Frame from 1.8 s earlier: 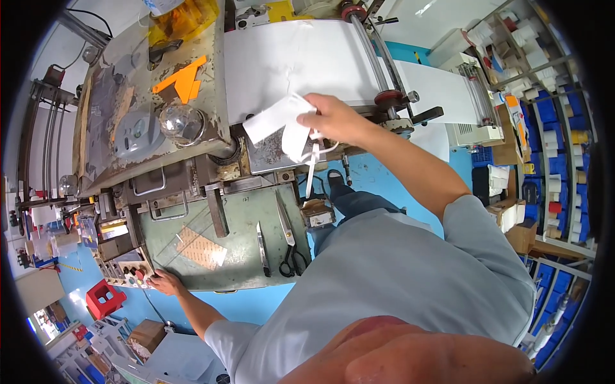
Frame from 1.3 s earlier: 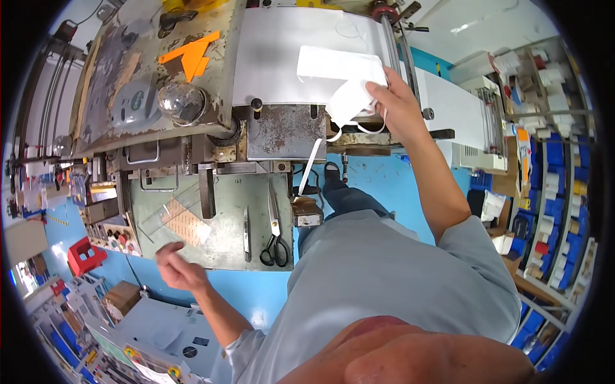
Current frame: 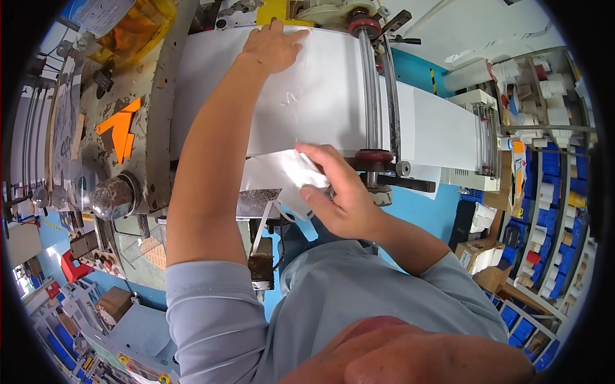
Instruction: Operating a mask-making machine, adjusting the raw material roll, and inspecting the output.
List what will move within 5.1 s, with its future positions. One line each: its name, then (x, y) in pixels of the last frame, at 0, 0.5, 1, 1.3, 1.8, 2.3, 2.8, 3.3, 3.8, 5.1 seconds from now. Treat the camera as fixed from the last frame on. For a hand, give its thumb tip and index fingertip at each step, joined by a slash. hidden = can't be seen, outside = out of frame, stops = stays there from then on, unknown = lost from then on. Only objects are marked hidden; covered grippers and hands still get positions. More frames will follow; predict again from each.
white scrap material bundle with trailing strips: (291, 173) (303, 150) (293, 143) (226, 131) (286, 136) (312, 160) (318, 191) (303, 200) (292, 204) (278, 213)
left hand: (296, 46)/(303, 33) (328, 126)/(309, 83) (277, 150)/(272, 141) (242, 129)/(248, 128) (306, 148)/(311, 134) (305, 180)/(299, 159) (306, 209)/(309, 176) (302, 216)/(301, 183) (293, 222)/(295, 185) (287, 228)/(287, 192)
right hand: (312, 188)/(307, 144) (329, 136)/(313, 97) (336, 135)/(312, 110) (396, 118)/(383, 100) (332, 93)/(309, 81) (353, 44)/(347, 42) (310, 25)/(314, 25) (308, 28)/(320, 25) (312, 26)/(321, 23) (310, 19)/(315, 18)

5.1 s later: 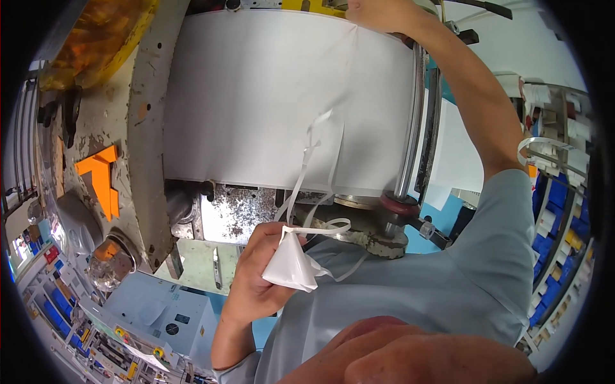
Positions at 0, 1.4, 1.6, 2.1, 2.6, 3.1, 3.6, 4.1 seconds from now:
white scrap material bundle with trailing strips: (289, 264) (307, 277) (293, 281) (264, 293) (257, 291) (246, 293) (244, 288) (227, 290)
left hand: (297, 278)/(301, 244) (311, 285)/(308, 262) (304, 289)/(301, 267) (290, 295)/(284, 272) (283, 294)/(280, 270) (278, 298)/(267, 274) (277, 297)/(266, 273) (257, 298)/(249, 278)
right hand: (353, 11)/(359, 9) (355, 18)/(368, 17) (346, 24)/(356, 16) (334, 18)/(339, 14) (348, 22)/(352, 20) (358, 25)/(353, 22) (369, 21)/(356, 16) (369, 41)/(362, 37)

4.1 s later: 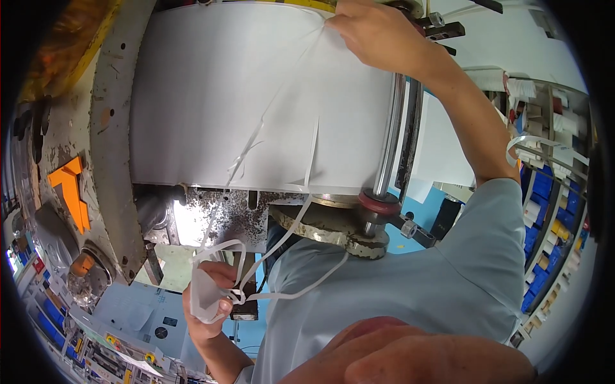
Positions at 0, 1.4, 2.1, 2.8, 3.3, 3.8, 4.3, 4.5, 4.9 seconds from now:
white scrap material bundle with trailing strips: (205, 296) (186, 304) (185, 311) (185, 315) (189, 316) (197, 319) (204, 291) (217, 258) (248, 209)
left hand: (235, 303)/(227, 283) (208, 314)/(207, 288) (211, 320)/(207, 294) (212, 326)/(202, 295) (216, 324)/(203, 291) (228, 331)/(211, 291) (230, 297)/(206, 264) (215, 272)/(198, 253) (229, 225)/(222, 201)
right hand: (349, 33)/(342, 29) (340, 24)/(334, 18) (333, 18)/(339, 18) (334, 23)/(337, 22) (344, 70)/(342, 62) (319, 271)/(299, 265) (253, 342)/(240, 352) (254, 305)/(238, 303) (261, 275)/(253, 276)

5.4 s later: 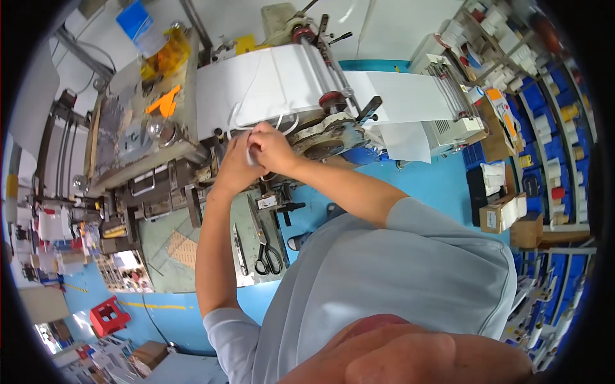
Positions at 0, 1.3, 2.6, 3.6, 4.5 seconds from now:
clear plastic ruler: (177, 240) (177, 240) (177, 240) (177, 240) (158, 283)
left hand: (265, 167)/(251, 129) (262, 148)/(261, 149) (256, 162)/(247, 143) (174, 244)/(164, 240) (156, 283)/(154, 283)
right hand: (255, 146)/(252, 143) (264, 137)/(251, 130) (275, 174)/(267, 161) (333, 203)/(328, 197) (376, 117)/(370, 112)

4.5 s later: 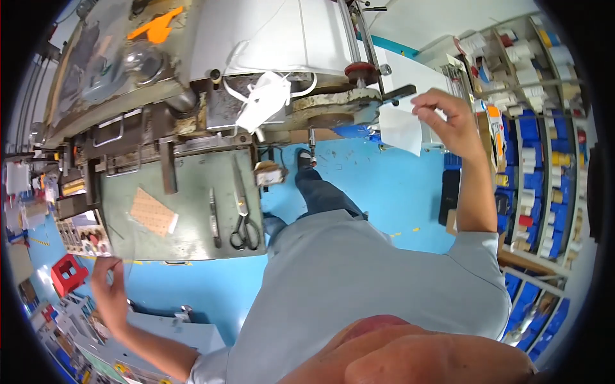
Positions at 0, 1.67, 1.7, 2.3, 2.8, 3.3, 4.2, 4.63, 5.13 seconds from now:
clear plastic ruler: (123, 263) (338, 56) (338, 56) (340, 55) (338, 54) (346, 47) (228, 278) (153, 215) (149, 211)
left hand: (119, 260)/(118, 260) (304, 76)/(312, 53) (304, 76)/(312, 53) (304, 75)/(313, 54) (304, 76)/(312, 55) (318, 58)/(313, 42) (199, 296)/(206, 288) (174, 332)/(173, 322) (93, 287)/(93, 281)
right hand: (419, 113)/(414, 106) (372, 46)/(356, 37) (372, 46)/(356, 37) (380, 47)/(360, 39) (377, 48)/(358, 39) (383, 35)/(367, 27) (255, 282)/(231, 280) (165, 211)/(158, 206) (134, 251)/(131, 248)

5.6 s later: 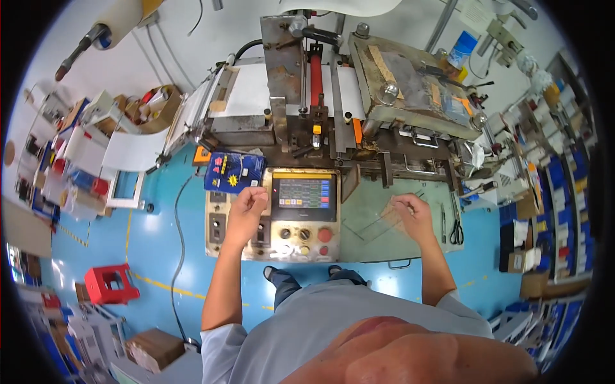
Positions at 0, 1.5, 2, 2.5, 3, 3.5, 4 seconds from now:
left hand: (265, 195)/(265, 193) (191, 202)/(194, 202) (183, 204)/(186, 204) (173, 170)/(177, 169) (240, 115)/(241, 108) (241, 119)/(245, 114) (239, 129)/(241, 121)

